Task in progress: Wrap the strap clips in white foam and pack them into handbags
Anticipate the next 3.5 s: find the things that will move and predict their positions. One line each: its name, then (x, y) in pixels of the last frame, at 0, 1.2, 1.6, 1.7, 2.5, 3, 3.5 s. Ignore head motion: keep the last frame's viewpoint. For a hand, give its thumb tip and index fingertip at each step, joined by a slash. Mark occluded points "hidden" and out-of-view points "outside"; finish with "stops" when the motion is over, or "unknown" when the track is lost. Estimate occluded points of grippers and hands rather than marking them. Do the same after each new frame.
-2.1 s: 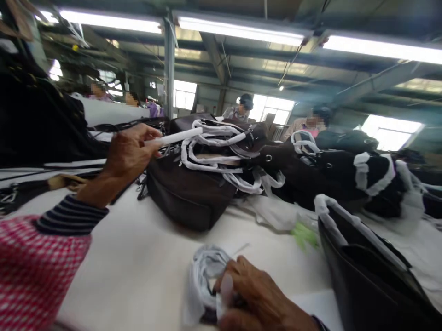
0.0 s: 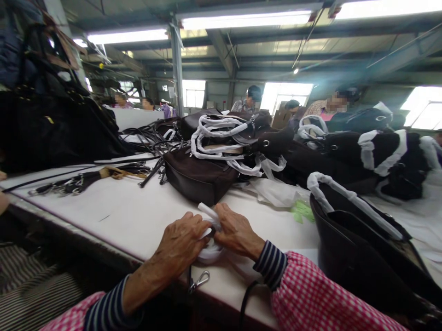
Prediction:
white foam strip: (209, 214) (207, 225) (199, 228) (202, 227) (211, 227) (210, 229) (207, 231)
left hand: (203, 234)/(205, 235) (205, 236)/(208, 237) (203, 245)/(209, 234) (203, 245)/(209, 235) (201, 247)/(206, 244) stops
right hand: (217, 231)/(215, 220) (210, 235)/(217, 235) (211, 243)/(213, 239) (212, 243)/(215, 240) (215, 227)/(219, 229) (222, 232)/(221, 235) (220, 236)/(214, 239)

